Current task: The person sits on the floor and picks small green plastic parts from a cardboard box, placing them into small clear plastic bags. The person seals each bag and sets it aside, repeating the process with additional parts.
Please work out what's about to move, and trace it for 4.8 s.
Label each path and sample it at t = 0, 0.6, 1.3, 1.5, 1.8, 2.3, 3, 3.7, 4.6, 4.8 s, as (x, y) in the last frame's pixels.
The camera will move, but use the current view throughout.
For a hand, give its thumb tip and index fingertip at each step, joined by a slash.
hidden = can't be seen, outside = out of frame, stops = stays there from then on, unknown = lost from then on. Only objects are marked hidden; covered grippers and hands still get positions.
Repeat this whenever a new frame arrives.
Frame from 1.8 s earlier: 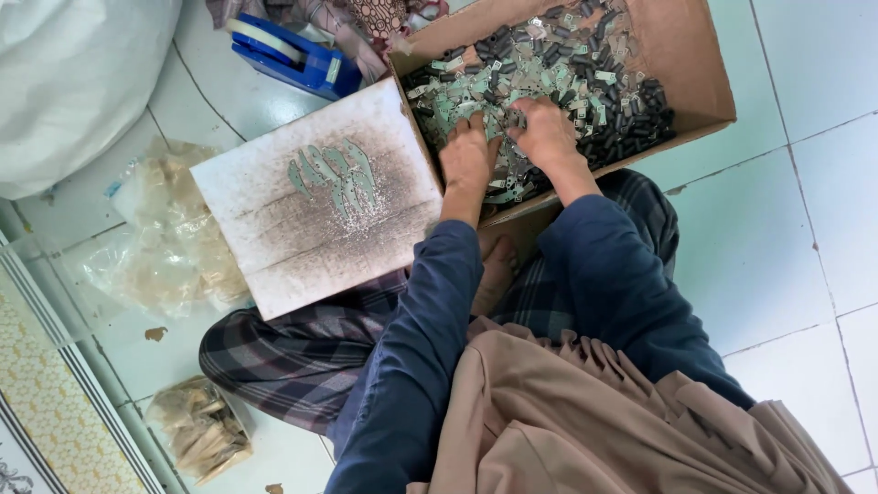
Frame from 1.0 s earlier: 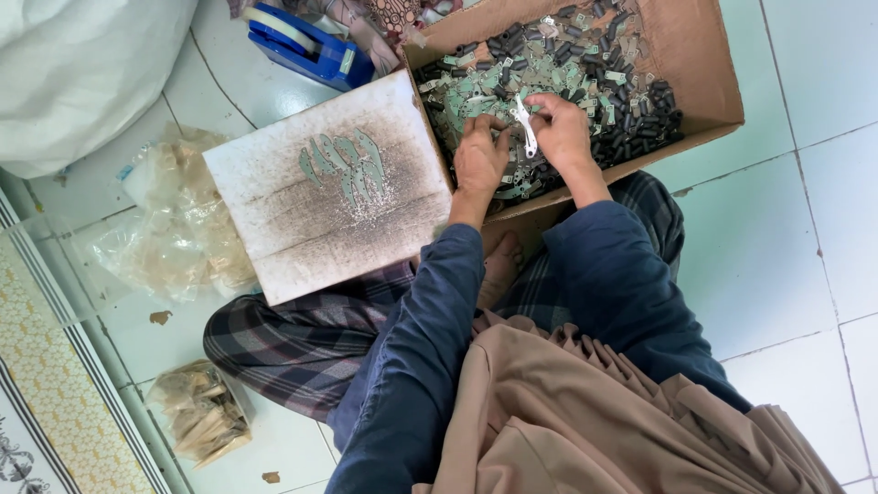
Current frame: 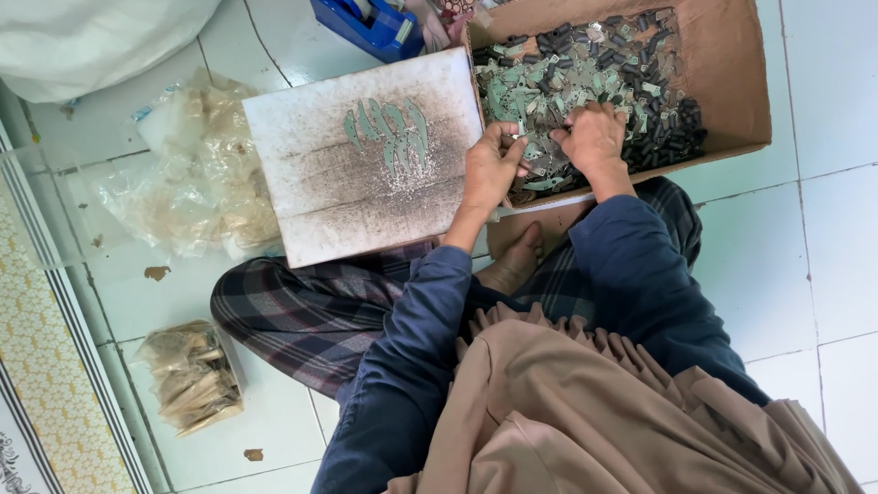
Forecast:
small clear plastic bag: hidden hidden hidden hidden hidden hidden hidden hidden (212, 231) (201, 288)
small green flat part: (520, 130) (486, 155) (357, 163) (359, 160) (384, 159) hidden hidden hidden hidden hidden
bunch of shiny green flat parts: (553, 126) (533, 123) (385, 163) (370, 164) hidden hidden hidden hidden hidden hidden
left hand: (524, 140)/(519, 132) (485, 159)/(481, 149) (357, 174)/(354, 164) (361, 171)/(354, 157) (392, 162)/(385, 148) (466, 171)/(453, 160) (396, 177)/(388, 162) (206, 229)/(197, 216) (160, 226)/(165, 216) (147, 259)/(157, 250)
right hand: (557, 132)/(570, 126) (542, 126)/(547, 127) (398, 169)/(393, 159) (380, 173)/(375, 159) (436, 152)/(432, 144) (482, 166)/(475, 158) (414, 174)/(416, 169) (245, 198)/(244, 198) (221, 177)/(209, 177) (216, 160)/(212, 154)

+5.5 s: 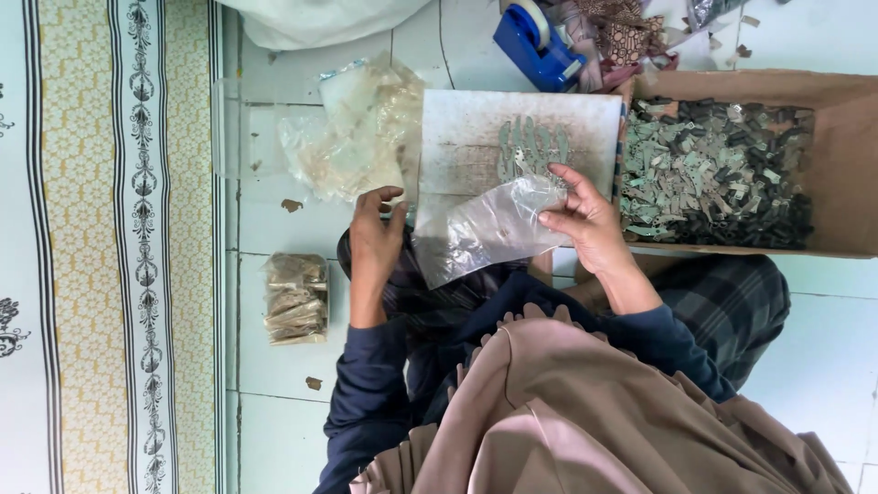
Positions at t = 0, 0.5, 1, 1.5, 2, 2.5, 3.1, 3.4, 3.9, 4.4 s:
small clear plastic bag: (491, 228) (521, 228) (502, 232) (501, 195) (496, 185) (470, 181) (498, 178) (487, 175) (487, 178) (495, 170)
green blade-shaped part: (545, 137) (545, 137) (545, 137) (545, 137) (544, 138) (543, 138) (534, 120) hidden hidden hidden
left hand: (402, 207)/(397, 193) (528, 227)/(515, 192) (483, 218)/(491, 193) (486, 187)/(498, 174) (478, 180)/(490, 156) (446, 178)/(456, 156) (473, 169)/(485, 140) (456, 187)/(477, 143) (462, 177)/(471, 149) (467, 173)/(478, 140)
right hand: (541, 221)/(556, 166) (529, 240)/(546, 182) (555, 156)/(560, 145) (558, 139)/(568, 117) (530, 145)/(528, 129) (538, 143)/(548, 135) (535, 131)/(542, 116) (537, 115)/(537, 103) (527, 138)/(530, 131) (535, 126)/(547, 104)

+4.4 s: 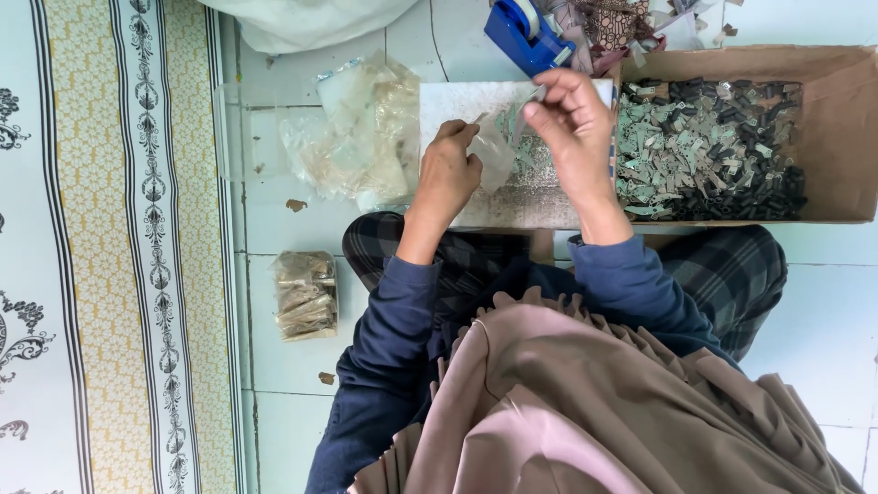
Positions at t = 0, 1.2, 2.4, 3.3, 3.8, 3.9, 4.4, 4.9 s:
small clear plastic bag: (491, 154) (492, 163) (486, 169) (489, 168) (488, 173) (494, 174) (483, 168) (476, 160)
left hand: (464, 158)/(473, 126) (461, 173)/(475, 135) (457, 181)/(465, 138) (465, 189)/(472, 139) (462, 183)/(467, 142) (467, 192)/(473, 143) (459, 166)/(466, 123) (449, 175)/(456, 126)
right hand: (527, 106)/(538, 85) (552, 112)/(558, 104) (557, 168)/(564, 161) (523, 123)/(522, 112) (521, 154)/(525, 150) (532, 149)/(535, 146) (501, 137)/(495, 126) (512, 156)/(519, 144)

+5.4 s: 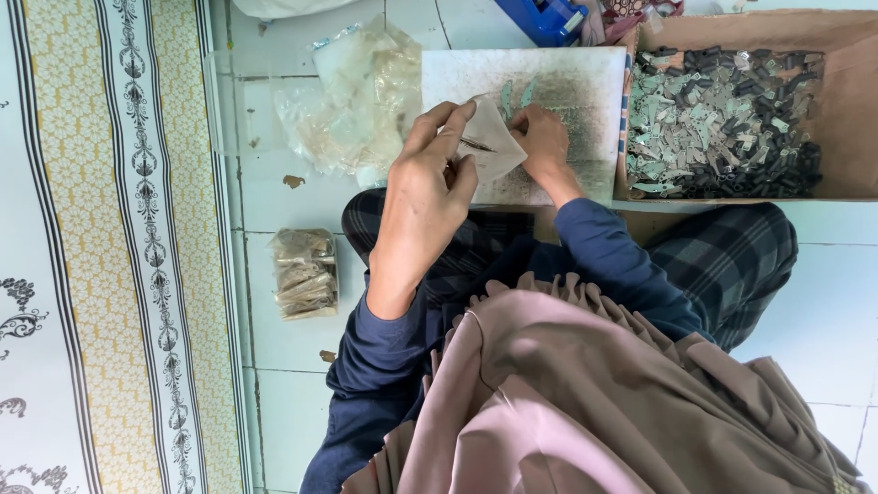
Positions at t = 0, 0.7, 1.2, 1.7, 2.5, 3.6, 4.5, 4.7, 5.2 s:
small clear plastic bag: (490, 143) (486, 133) (474, 135) (488, 130) (481, 125) (505, 125) (505, 122) (497, 119) (493, 114)
left hand: (460, 163)/(469, 106) (456, 140)/(463, 86) (447, 145)/(449, 104) (461, 145)/(467, 93) (454, 139)/(460, 95) (479, 133)/(489, 86) (477, 143)/(483, 86) (472, 129)/(475, 81) (466, 125)/(471, 71)
right hand: (514, 132)/(515, 127) (520, 88)/(520, 71) (503, 141)/(511, 136) (533, 99)/(535, 79) (558, 143)/(526, 123) (537, 103)/(545, 71) (531, 104)/(532, 101) (537, 100)/(548, 66) (532, 57)/(534, 37)

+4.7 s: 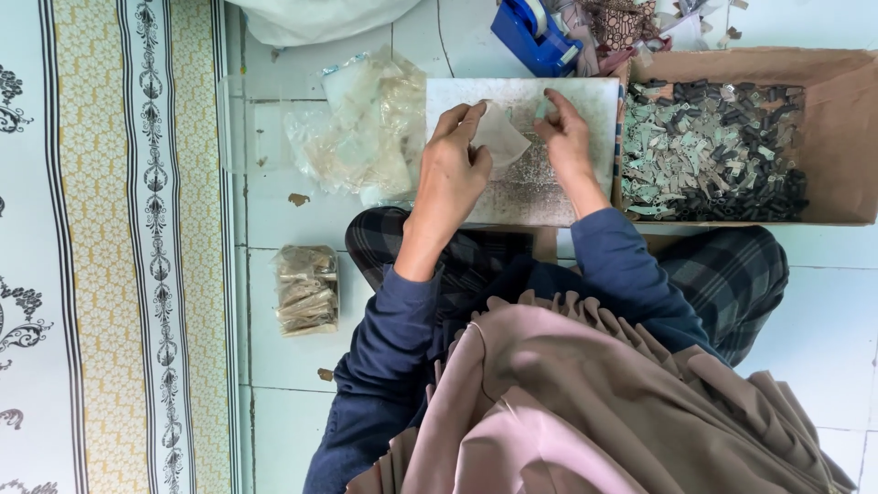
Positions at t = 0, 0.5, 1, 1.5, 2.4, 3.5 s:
small clear plastic bag: (501, 140) (497, 135) (485, 146) (496, 129) (497, 112) (518, 217)
green blade-shaped part: (508, 122) (508, 122) (506, 120) (548, 89) hidden hidden
left hand: (477, 149)/(480, 105) (472, 145)/(477, 96) (459, 160)/(464, 113) (472, 142)/(475, 96) (479, 123)/(470, 77) (533, 171)/(533, 130)
right hand: (537, 123)/(547, 93) (533, 84)/(535, 66) (502, 127)/(508, 119) (540, 99)/(554, 79) (498, 132)/(495, 117) (525, 234)/(520, 227)

